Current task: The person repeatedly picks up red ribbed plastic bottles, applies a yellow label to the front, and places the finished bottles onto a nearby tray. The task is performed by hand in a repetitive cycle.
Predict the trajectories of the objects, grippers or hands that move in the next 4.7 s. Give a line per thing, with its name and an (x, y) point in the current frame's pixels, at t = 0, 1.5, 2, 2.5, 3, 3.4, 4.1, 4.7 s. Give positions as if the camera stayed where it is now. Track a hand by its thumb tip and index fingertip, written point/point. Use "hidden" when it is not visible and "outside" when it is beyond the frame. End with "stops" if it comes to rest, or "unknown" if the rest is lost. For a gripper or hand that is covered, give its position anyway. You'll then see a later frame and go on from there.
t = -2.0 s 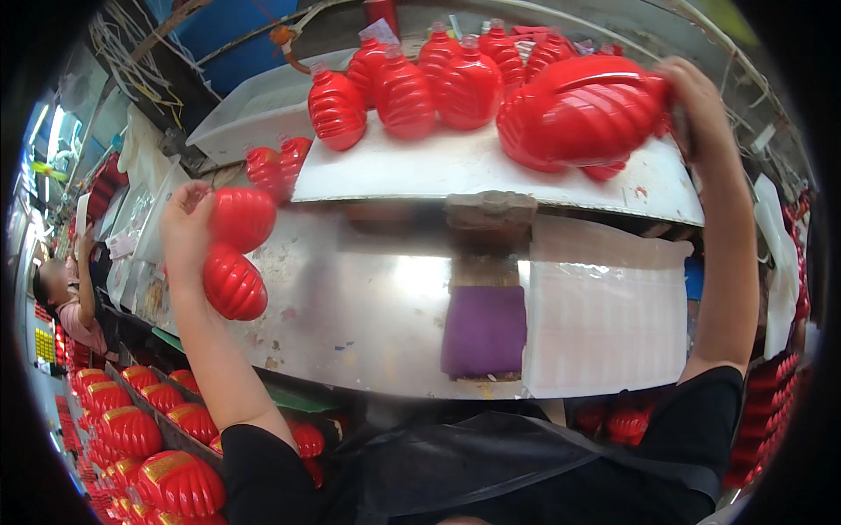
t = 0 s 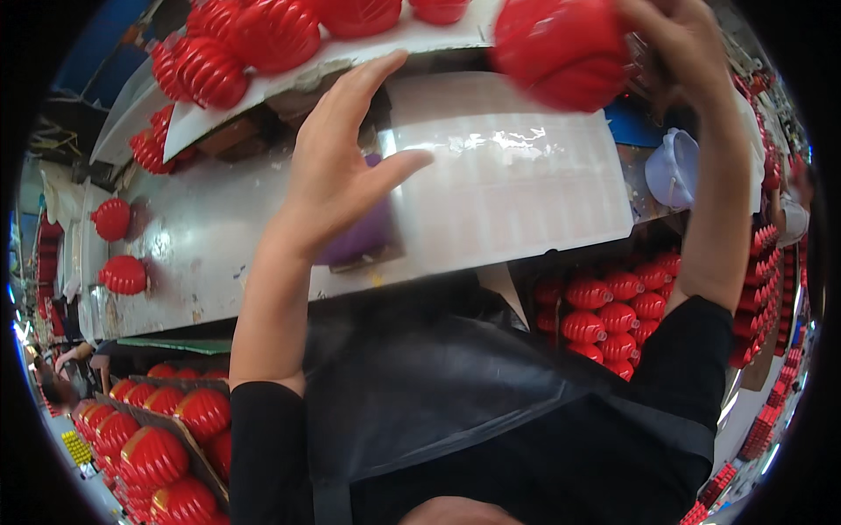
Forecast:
red ribbed bottle: (562, 47) (324, 152) (324, 152) (324, 152) (324, 152) (324, 152) (324, 152) (337, 150)
white cover sheet: (506, 164) (511, 154) (532, 137) (563, 141) (579, 117) (659, 134) (729, 120) (729, 120)
brown scraper card: (653, 76) (519, 239) (580, 213) (583, 237) (612, 185) (714, 190) (658, 225) (582, 265)
left hand: (414, 155)/(394, 61) (424, 267)/(426, 256) (433, 266)/(429, 266) (432, 264)/(430, 260) (428, 264)/(429, 260) (429, 263)/(429, 259) (427, 265)/(431, 258) (308, 151)/(288, 126)
right hand: outside (504, 188)/(506, 184) (590, 158)/(597, 160) (587, 183)/(606, 176) (622, 131)/(618, 127) (724, 137)/(718, 124) (656, 183)/(657, 165) (549, 211)/(543, 218)

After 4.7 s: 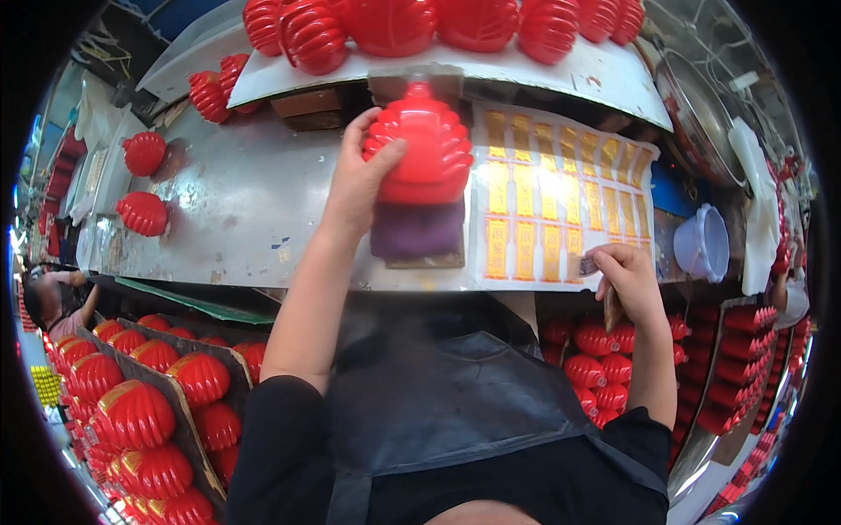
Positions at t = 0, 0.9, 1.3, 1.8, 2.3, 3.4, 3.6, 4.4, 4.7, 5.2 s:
red ribbed bottle: (419, 148) (439, 156) (431, 157) stops
yellow label: (593, 259) (433, 148) stops
brown scraper card: (612, 308) (530, 240) (470, 198) (496, 231) (485, 233) (484, 234) (486, 234) (450, 107) (419, 212) (451, 78)
left hand: (400, 140)/(377, 111) (427, 119)/(406, 100) (432, 157)/(418, 103) (414, 166)/(392, 110) (422, 168)/(397, 114) (422, 167)/(393, 113) (425, 170)/(393, 115) (419, 169)/(390, 115) (395, 156)/(386, 118) (416, 170)/(377, 115)
right hand: (594, 254)/(585, 260) (449, 224)/(438, 193) (442, 136)/(441, 107) (450, 168)/(465, 117) (442, 171)/(464, 112) (441, 170)/(463, 111) (443, 170)/(465, 110) (452, 123)/(435, 105) (451, 217)/(438, 204) (445, 80)/(444, 58)

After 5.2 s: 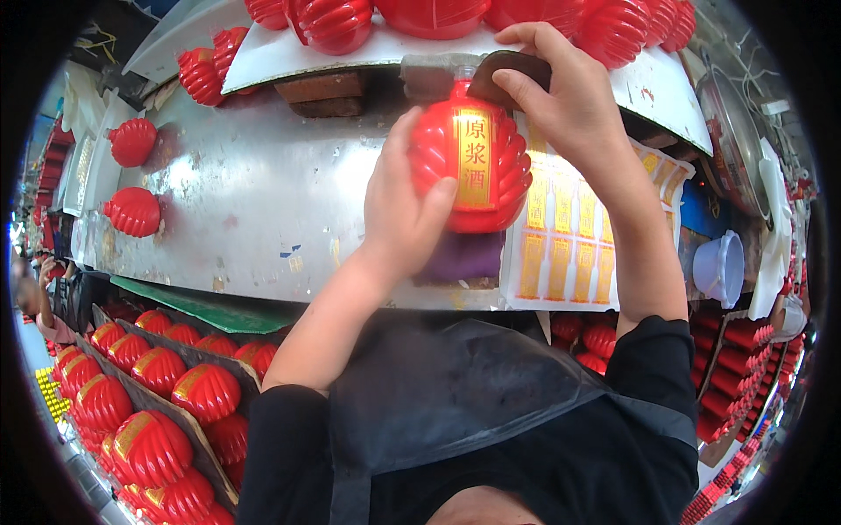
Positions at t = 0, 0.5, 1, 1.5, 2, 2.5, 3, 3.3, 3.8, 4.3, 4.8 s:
red ribbed bottle: (470, 160) (469, 160) (476, 183) (473, 187) (473, 180) (471, 171) (473, 168) (472, 169) (468, 173) stops
yellow label: (474, 157) (472, 160) (477, 199) (476, 202) (477, 199) (474, 178) (478, 172) (474, 172) (471, 178) stops
brown scraper card: (506, 76) (511, 75) (555, 148) (532, 231) (533, 244) (549, 213) (525, 256) (521, 259) (517, 266) stops
left hand: (456, 182)/(410, 110) (471, 105)/(448, 87) (455, 126)/(448, 97) (469, 143)/(449, 93) (466, 149)/(445, 85) (432, 123)/(433, 87) (479, 175)/(441, 94) (473, 176)/(442, 101) (476, 157)/(437, 104) (473, 125)/(432, 94) (462, 120)/(432, 96)
right hand: (499, 78)/(498, 49) (511, 70)/(509, 49) (557, 107)/(540, 99) (497, 151)/(491, 123) (493, 170)/(495, 124) (506, 131)/(501, 111) (472, 196)/(517, 119) stops

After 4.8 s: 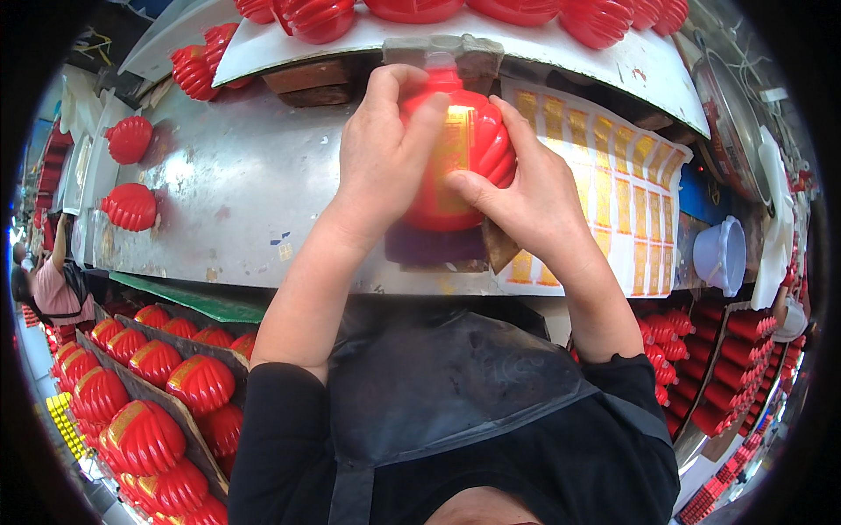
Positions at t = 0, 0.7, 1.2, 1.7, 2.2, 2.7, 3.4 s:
red ribbed bottle: (449, 154) (455, 154) (457, 159) (458, 161) (455, 138) stops
yellow label: (455, 157) (461, 161) (463, 175) (461, 177) (457, 133) stops
brown scraper card: (501, 245) (524, 234) (512, 233) (527, 196) (531, 168) (512, 236) (517, 233)
left hand: (442, 99)/(415, 79) (446, 106)/(415, 80) (448, 112)/(418, 86) (448, 109)/(422, 84) (420, 89)/(422, 76) (447, 153)/(407, 96) (445, 169)/(404, 106)
right hand: (454, 179)/(500, 104) (465, 155)/(496, 101) (451, 160)/(487, 106) (464, 111)/(481, 122) (477, 87)/(476, 90) (459, 165)/(501, 95) (474, 160)/(504, 93)

